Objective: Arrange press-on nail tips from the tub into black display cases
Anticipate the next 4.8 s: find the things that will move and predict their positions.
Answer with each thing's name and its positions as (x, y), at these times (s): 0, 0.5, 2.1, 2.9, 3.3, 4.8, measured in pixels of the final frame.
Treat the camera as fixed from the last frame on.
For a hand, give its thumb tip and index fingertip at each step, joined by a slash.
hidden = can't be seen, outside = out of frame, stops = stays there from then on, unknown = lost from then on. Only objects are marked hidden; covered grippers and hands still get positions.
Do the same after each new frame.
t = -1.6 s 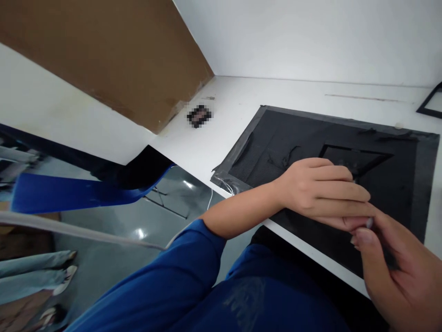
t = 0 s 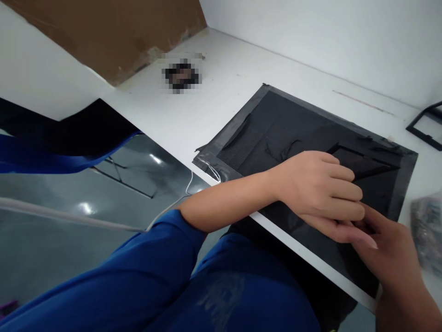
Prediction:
left hand: (354, 256)/(340, 208) (370, 247)/(341, 210) (434, 230)/(407, 220) outside outside (375, 240)/(366, 233)

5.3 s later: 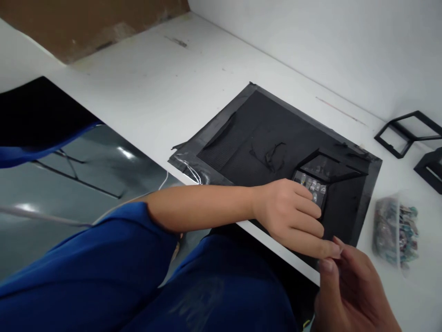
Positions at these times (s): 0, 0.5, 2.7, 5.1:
left hand: (334, 261)/(315, 261) (328, 249)/(311, 242) (357, 253)/(343, 244) (365, 242)/(367, 243)

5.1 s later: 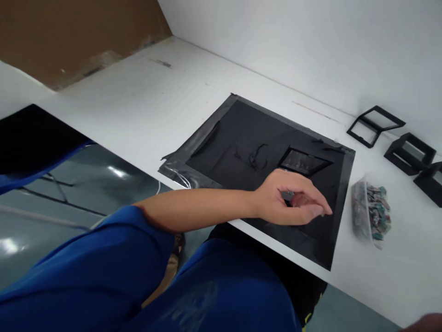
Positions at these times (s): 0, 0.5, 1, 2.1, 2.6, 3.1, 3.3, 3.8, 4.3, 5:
black display case with nail tips: (303, 166) (303, 166) (303, 166) (297, 175) stops
pale press-on nail tip: hidden (335, 249) (351, 235) hidden hidden hidden hidden hidden hidden hidden
left hand: (325, 217)/(326, 217) (341, 244)/(335, 262) (331, 234)/(315, 219) (308, 155)/(308, 140) (305, 162)/(312, 148) (307, 162)/(320, 146) (309, 167)/(320, 150) (308, 166)/(320, 155) (308, 165)/(321, 159) (298, 160)/(321, 159)

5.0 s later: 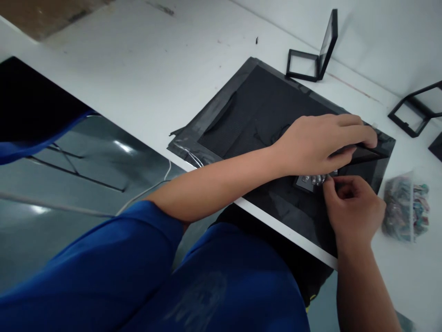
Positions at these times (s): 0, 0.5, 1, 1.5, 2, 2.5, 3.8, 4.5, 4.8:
left hand: (340, 145)/(369, 146) (332, 144)/(371, 145) (326, 144)/(369, 146) (324, 144)/(369, 147) (341, 142)/(370, 150) (358, 144)/(373, 154) (367, 153)/(371, 158) (348, 154)/(370, 159) (344, 154)/(374, 149)
right hand: (329, 179)/(333, 182) (327, 178)/(331, 184) (345, 187)/(351, 171) (339, 190)/(342, 174) (332, 190)/(336, 175) (327, 189)/(328, 181) (323, 194)/(329, 195) (325, 188)/(332, 194) (332, 181)/(333, 197)

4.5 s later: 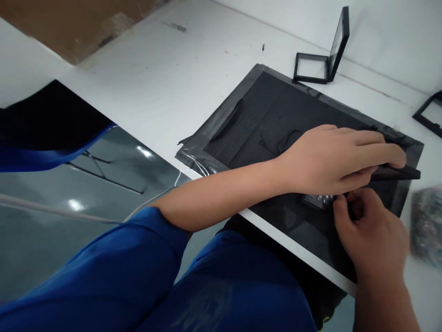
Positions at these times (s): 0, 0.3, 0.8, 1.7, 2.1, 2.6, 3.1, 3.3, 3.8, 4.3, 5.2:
black display case with nail tips: (349, 183) (349, 184) (338, 198) (318, 182) (245, 110) (232, 81) (170, 37) (168, 22) (164, 11) stops
empty black display case: (325, 57) (325, 57) (325, 57) (325, 57) (325, 57) (325, 57) (325, 57) (325, 57) (325, 57) (325, 57) (315, 49)
left hand: (366, 164)/(395, 169) (362, 164)/(400, 157) (348, 184)/(366, 190) (317, 202)/(327, 178) (241, 127)/(248, 105) (227, 95)/(229, 85) (179, 59)/(168, 48) (184, 46)/(173, 35) (239, 54)/(237, 27) (311, 162)/(325, 131) (309, 72)/(304, 59)
right hand: (339, 199)/(348, 206) (348, 192)/(349, 210) (392, 203)/(411, 182) (341, 208)/(340, 195) (336, 199)/(339, 196) (336, 198)/(338, 196) (341, 203)/(334, 204) (338, 206)/(333, 203) (333, 204)/(331, 203) (335, 209)/(328, 202) (338, 207)/(329, 202)

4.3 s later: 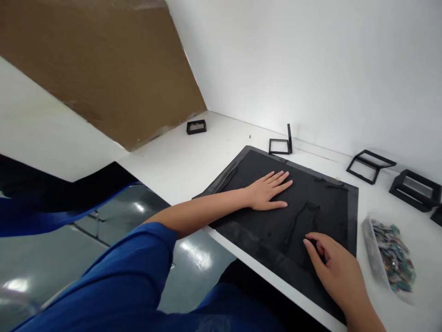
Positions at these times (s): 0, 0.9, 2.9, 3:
empty black display case: (282, 143) (279, 137) (319, 212) (318, 212)
left hand: (286, 206)/(292, 183) (279, 147)/(275, 141) (308, 221)/(307, 205) (306, 217)/(304, 202)
right hand: (306, 242)/(305, 239) (308, 240)/(306, 238) (324, 221)/(333, 216) (326, 222)/(336, 217)

